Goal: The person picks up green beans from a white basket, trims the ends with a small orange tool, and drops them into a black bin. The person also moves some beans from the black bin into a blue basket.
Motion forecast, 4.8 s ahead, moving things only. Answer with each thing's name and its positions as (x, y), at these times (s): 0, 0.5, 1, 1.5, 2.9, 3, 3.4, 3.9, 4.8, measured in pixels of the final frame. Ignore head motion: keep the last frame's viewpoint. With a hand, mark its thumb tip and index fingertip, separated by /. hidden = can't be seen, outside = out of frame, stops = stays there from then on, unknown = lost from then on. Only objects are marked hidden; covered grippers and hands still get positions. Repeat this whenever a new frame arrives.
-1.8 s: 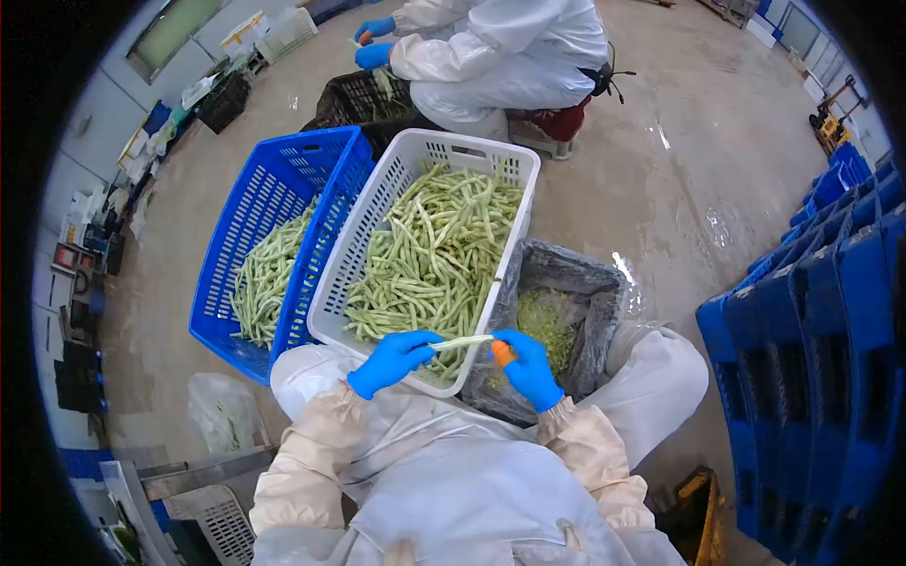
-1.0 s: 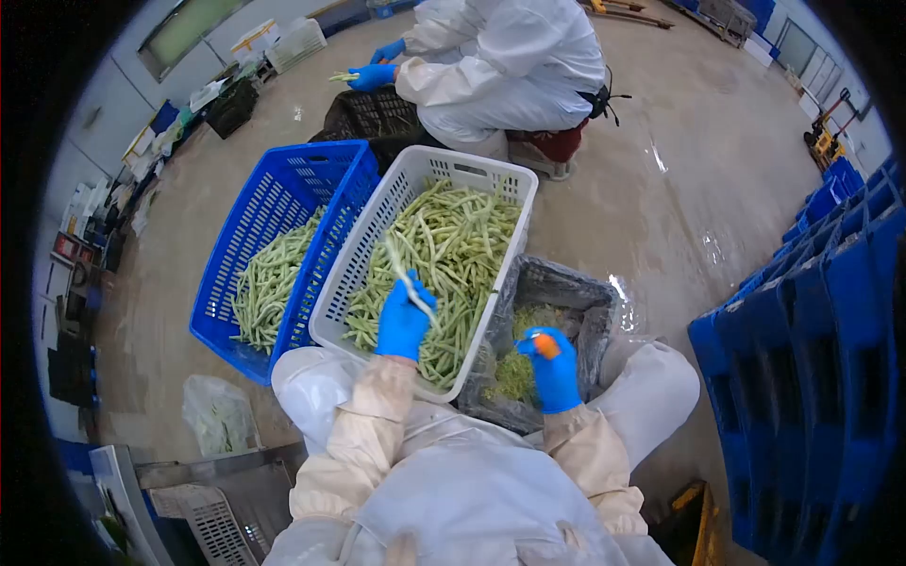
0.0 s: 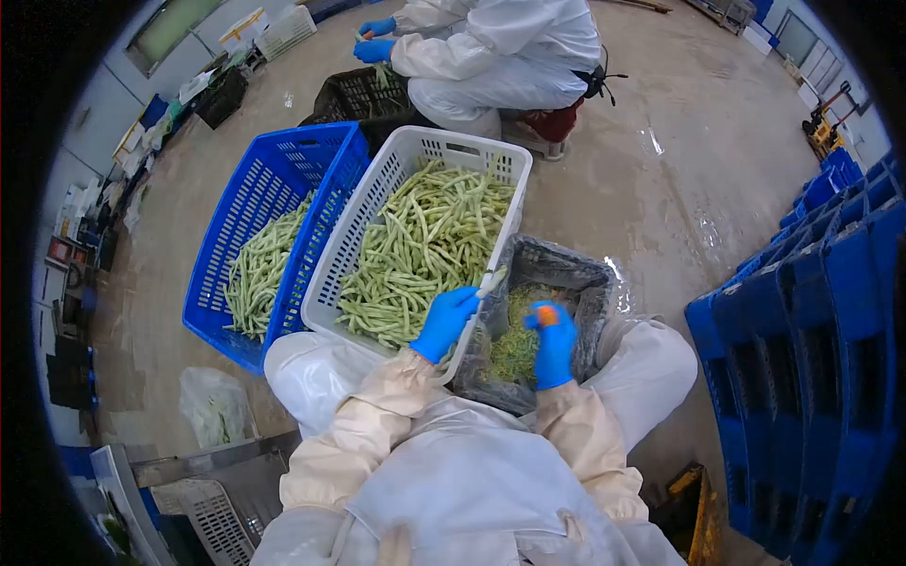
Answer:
small orange trimming tool: (546, 316) (509, 339) (479, 352) (548, 315) (493, 329) (495, 338) (499, 347) (509, 336) (508, 335)
green bean: (477, 294) (439, 297) (458, 304) hidden hidden hidden hidden hidden hidden
green bean: hidden hidden hidden hidden (449, 322) (448, 328) (447, 337) (471, 325) (464, 301)
left hand: (476, 297)/(481, 293) (432, 284)/(437, 284) (457, 294)/(460, 293) (322, 289)/(316, 278) (436, 320)/(440, 317) (436, 328)/(442, 325) (447, 346)/(451, 330) (469, 325)/(474, 319) (446, 293)/(453, 287)
right hand: (541, 314)/(536, 311) (513, 329)/(515, 315) (475, 349)/(475, 344) (549, 315)/(547, 313) (493, 321)/(489, 307) (492, 331)/(485, 320) (493, 342)/(483, 336) (505, 329)/(496, 327) (504, 330)/(505, 321)

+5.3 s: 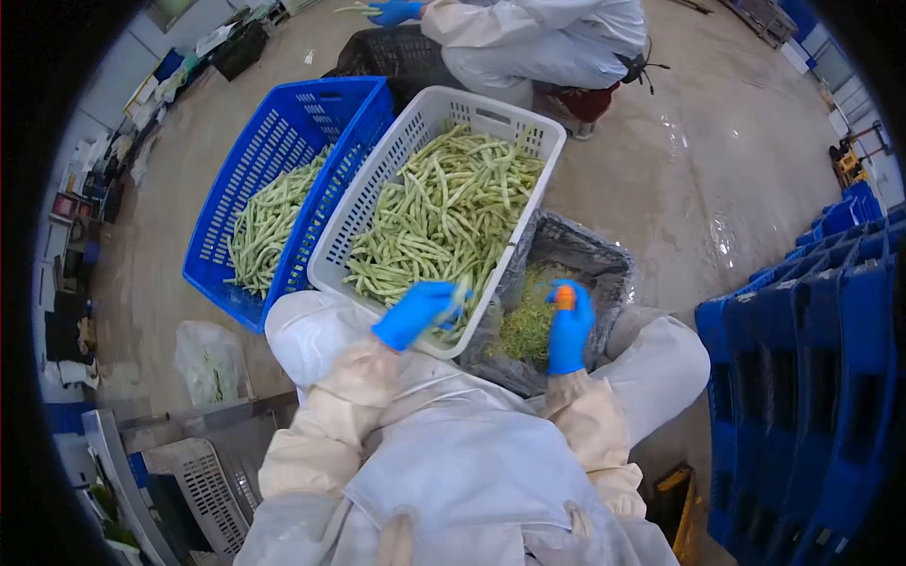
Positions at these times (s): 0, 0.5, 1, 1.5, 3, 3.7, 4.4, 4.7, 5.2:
small orange trimming tool: (565, 297) (541, 303) (520, 305) (490, 328) (513, 325) (510, 308) (484, 336) (516, 329) (518, 325)
green bean: hidden hidden hidden (457, 269) (463, 309) (470, 305) (471, 313) (381, 248) hidden
left hand: (451, 299)/(461, 291) (394, 263)/(392, 263) (422, 282)/(422, 284) (463, 283)/(469, 276) (452, 316)/(462, 311) (462, 310)/(463, 301) (465, 319)/(475, 320) (374, 256)/(387, 253) (421, 266)/(417, 263)
right hand: (558, 294)/(554, 288) (539, 301)/(547, 296) (514, 298)/(516, 291) (487, 324)/(488, 309) (516, 319)/(511, 304) (515, 310)/(520, 299) (481, 330)/(473, 331) (507, 331)/(512, 332) (529, 327)/(534, 318)

